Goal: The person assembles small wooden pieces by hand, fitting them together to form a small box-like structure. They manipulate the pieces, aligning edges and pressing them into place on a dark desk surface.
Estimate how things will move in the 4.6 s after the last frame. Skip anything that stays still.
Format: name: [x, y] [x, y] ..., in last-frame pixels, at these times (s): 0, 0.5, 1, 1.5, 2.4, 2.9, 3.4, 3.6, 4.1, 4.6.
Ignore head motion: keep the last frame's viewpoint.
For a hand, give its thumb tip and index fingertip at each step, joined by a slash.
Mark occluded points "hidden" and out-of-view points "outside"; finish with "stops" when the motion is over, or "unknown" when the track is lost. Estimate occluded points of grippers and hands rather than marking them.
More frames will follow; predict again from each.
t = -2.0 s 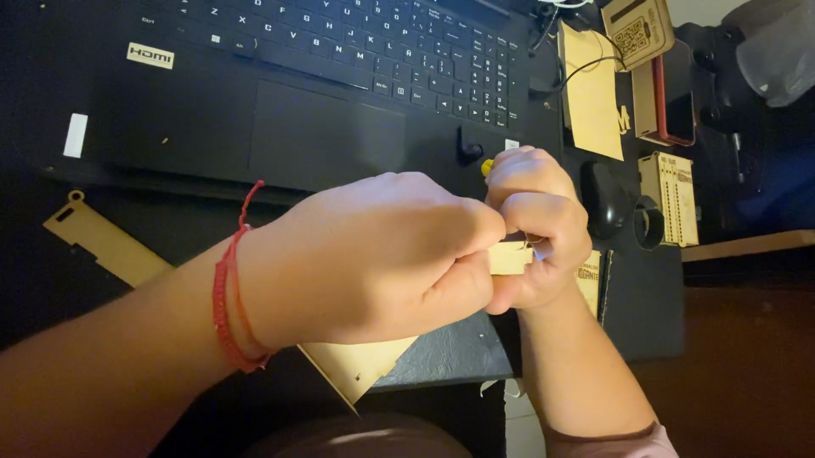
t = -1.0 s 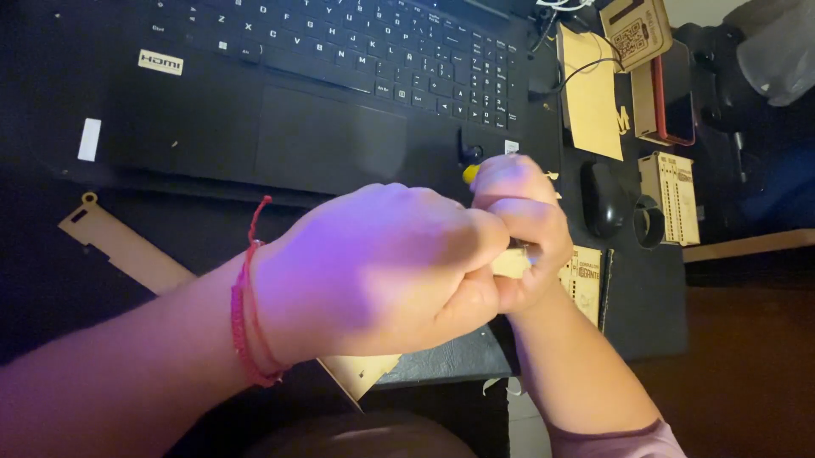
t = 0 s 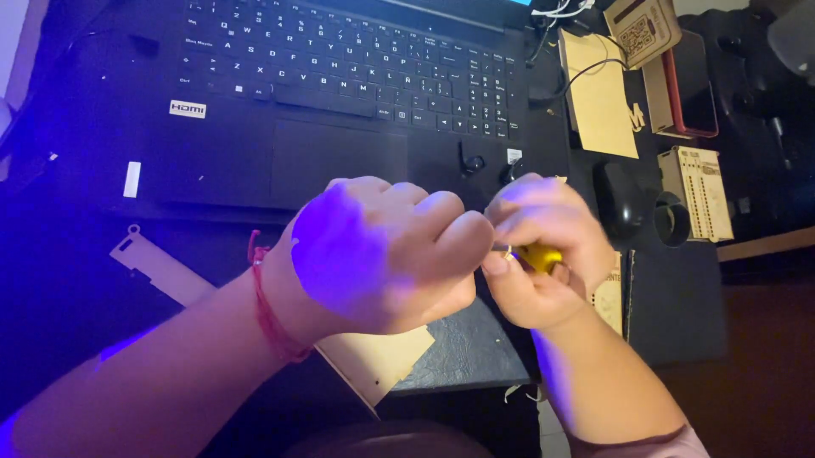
yellow utility knife: [540, 258] [599, 236] [458, 259] [512, 292] stops
short notched wooden strip: [500, 248] [498, 261] [497, 283] [497, 305] [482, 367] [435, 388] [426, 430] [425, 426] [433, 350] [403, 375]
partly assembled wooden box: [376, 354] [376, 354] [376, 354] [376, 354] [376, 354] [379, 416] [364, 406] [370, 395] [375, 414] [360, 404]
right hand: [489, 253]/[502, 237] [542, 235]/[532, 243] [461, 274]/[451, 263] [508, 337]/[512, 267] [492, 402]/[468, 357] [466, 380]/[439, 373] [444, 403]/[435, 410] [444, 399]/[435, 405] [458, 338]/[441, 343] [443, 352]/[403, 363]

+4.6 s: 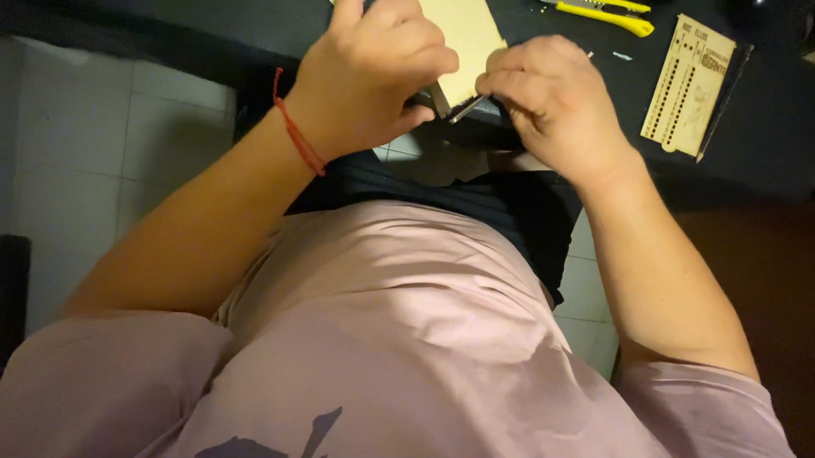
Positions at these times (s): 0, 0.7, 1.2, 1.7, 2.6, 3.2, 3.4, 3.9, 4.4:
short notched wooden strip: [474, 104] outside outside outside outside outside outside outside hidden
partly assembled wooden box: [452, 42] [518, 6] [486, 8] [484, 11] [487, 12] [497, 5] [503, 11] outside [476, 0]
left hand: [424, 109]/[437, 76] [496, 12]/outside outside outside outside outside outside outside outside
right hand: [518, 89]/[479, 86] outside [517, 3]/outside outside outside outside outside outside outside

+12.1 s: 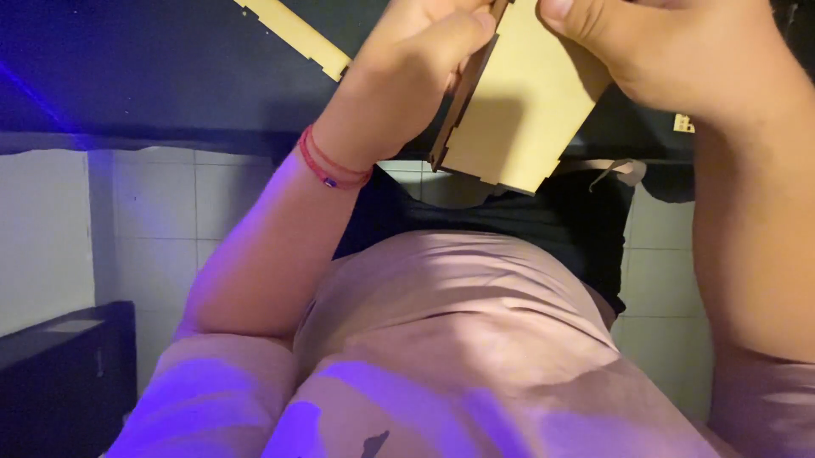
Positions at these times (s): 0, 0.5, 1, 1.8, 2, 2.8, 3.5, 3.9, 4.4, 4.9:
short notched wooden strip: hidden [532, 80] [540, 229] [542, 245] [544, 244] [549, 239] [543, 238] stops
partly assembled wooden box: [520, 102] [525, 186] [509, 287] [505, 300] stops
left hand: [486, 22]/[471, 53] [500, 131]/[536, 38] [493, 248]/[510, 217] [497, 292]/[480, 289] [501, 287]/[473, 289] [504, 282]/[473, 284] [503, 281]/[477, 285] stops

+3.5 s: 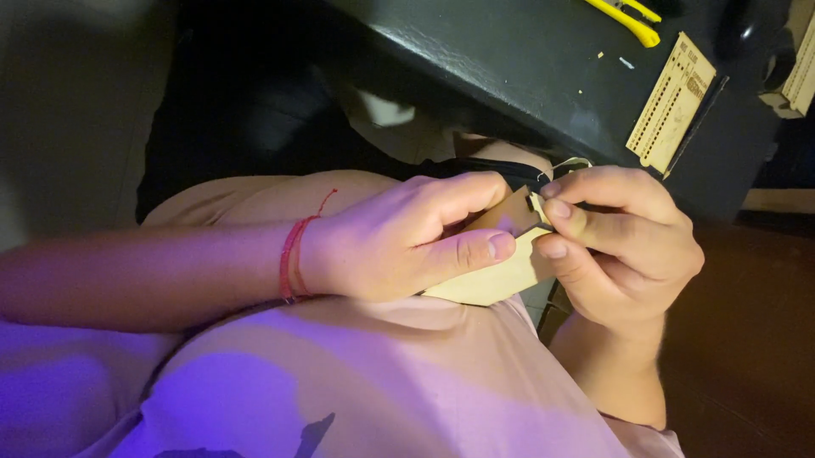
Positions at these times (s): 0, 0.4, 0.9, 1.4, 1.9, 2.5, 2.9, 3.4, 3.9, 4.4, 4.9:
short notched wooden strip: [540, 207] [539, 207] [538, 206] [538, 205] [532, 201] [543, 170] [540, 176] [533, 205] [517, 218] [523, 223] [529, 220]
partly assembled wooden box: [490, 263] [491, 261] [489, 262] [489, 263] [496, 256] [504, 234] [505, 240] [483, 257] [482, 272] [487, 276] [491, 273]
left hand: [509, 241]/[464, 240] [510, 239]/[461, 240] [508, 240]/[463, 239] [507, 239]/[459, 237] [512, 233]/[533, 186] [500, 189]/[504, 150] [497, 196]/[505, 157] [508, 234]/[514, 198] [502, 238]/[503, 219] [510, 244]/[509, 220] [503, 243]/[501, 217]
right hand: [546, 236]/[551, 215] [544, 237]/[551, 212] [543, 236]/[549, 212] [543, 236]/[548, 212] [535, 222]/[537, 194] [575, 200]/[562, 172] [588, 198]/[567, 177] [554, 228]/[554, 213] [507, 241]/[511, 213] [518, 243]/[519, 217] [521, 252]/[523, 215]

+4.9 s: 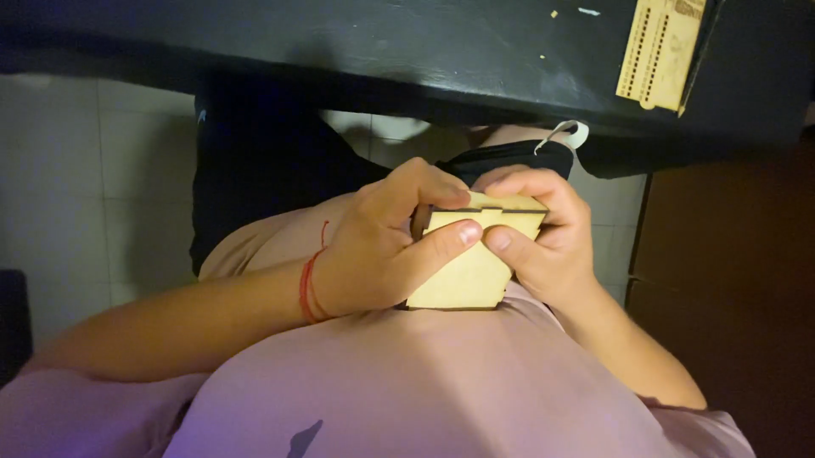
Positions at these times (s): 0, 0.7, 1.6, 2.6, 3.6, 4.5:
short notched wooden strip: [492, 202] [492, 223] [698, 141] [526, 311] [379, 76] [380, 79]
partly assembled wooden box: [466, 261] [476, 275] [688, 141] [575, 209] outside outside
left hand: [469, 230]/[458, 206] [477, 247]/[465, 231] [611, 219]/[593, 188] [551, 276]/[630, 113] [340, 104]/outside [347, 109]/outside
right hand: [491, 235]/[493, 198] [495, 256]/[503, 218] [748, 245]/[692, 44] [499, 299]/[668, 45] [420, 110]/outside [624, 41]/[676, 15]

